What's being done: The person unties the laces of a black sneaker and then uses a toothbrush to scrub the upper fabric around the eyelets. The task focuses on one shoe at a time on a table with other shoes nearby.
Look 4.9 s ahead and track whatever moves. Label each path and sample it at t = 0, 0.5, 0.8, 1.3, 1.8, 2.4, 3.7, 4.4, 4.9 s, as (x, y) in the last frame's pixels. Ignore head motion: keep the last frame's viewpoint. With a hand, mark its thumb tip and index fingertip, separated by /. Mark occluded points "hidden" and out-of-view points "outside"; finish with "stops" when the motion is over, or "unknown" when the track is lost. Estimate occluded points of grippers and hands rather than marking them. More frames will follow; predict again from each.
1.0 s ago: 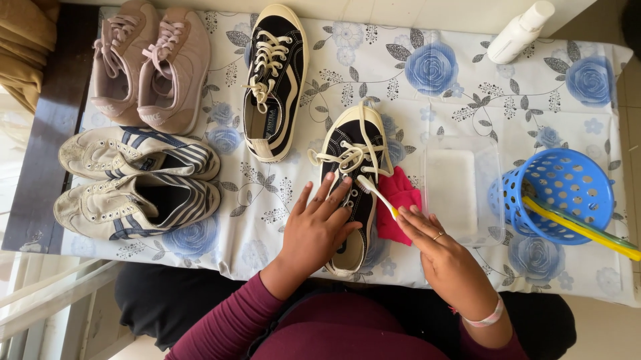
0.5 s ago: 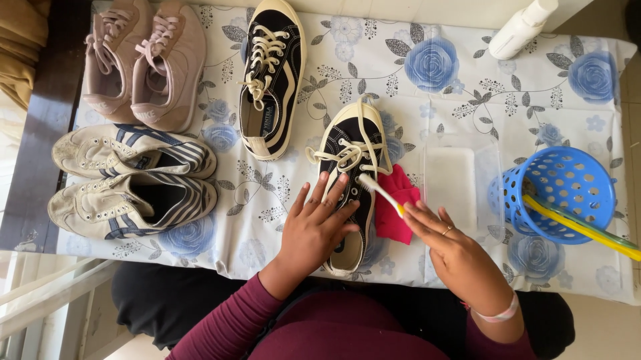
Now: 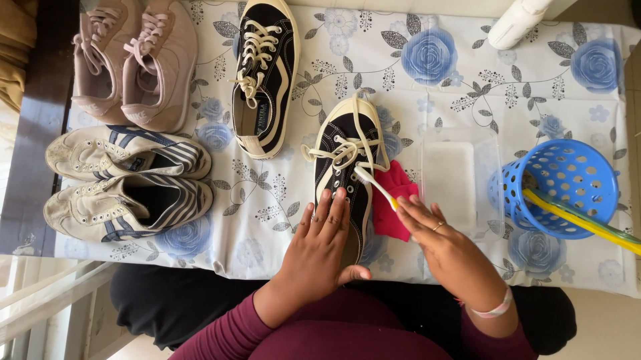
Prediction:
white and yellow toothbrush: (386, 195) (378, 194) (388, 194) (376, 194) (370, 201) (388, 190) (381, 198) (383, 196) (379, 208)
left hand: (374, 276)/(347, 203) (376, 268)/(350, 204) (376, 266)/(344, 201) (376, 264)/(337, 201) (375, 262)/(337, 201) (376, 262)/(327, 196) (375, 260)/(340, 197) (376, 261)/(333, 196) (375, 260)/(332, 195)
right hand: (421, 238)/(398, 208) (420, 235)/(387, 209) (437, 234)/(397, 209) (425, 229)/(386, 209) (425, 235)/(379, 216) (439, 226)/(397, 206) (428, 234)/(393, 213) (433, 235)/(395, 214) (433, 244)/(393, 222)

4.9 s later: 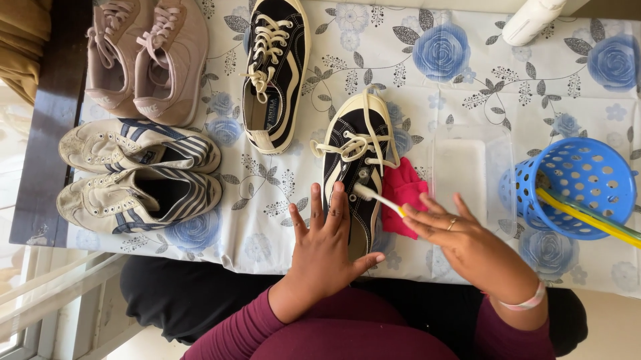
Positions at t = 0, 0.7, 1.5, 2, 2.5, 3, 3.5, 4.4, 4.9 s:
white and yellow toothbrush: (390, 204) (382, 205) (387, 208) (391, 203) (387, 222) (395, 209) (384, 209) (382, 202) (385, 207)
right hand: (444, 242)/(405, 219) (438, 240)/(395, 221) (441, 242)/(400, 226) (451, 238)/(404, 219) (446, 250)/(399, 239) (455, 244)/(409, 226) (443, 240)/(397, 225) stops

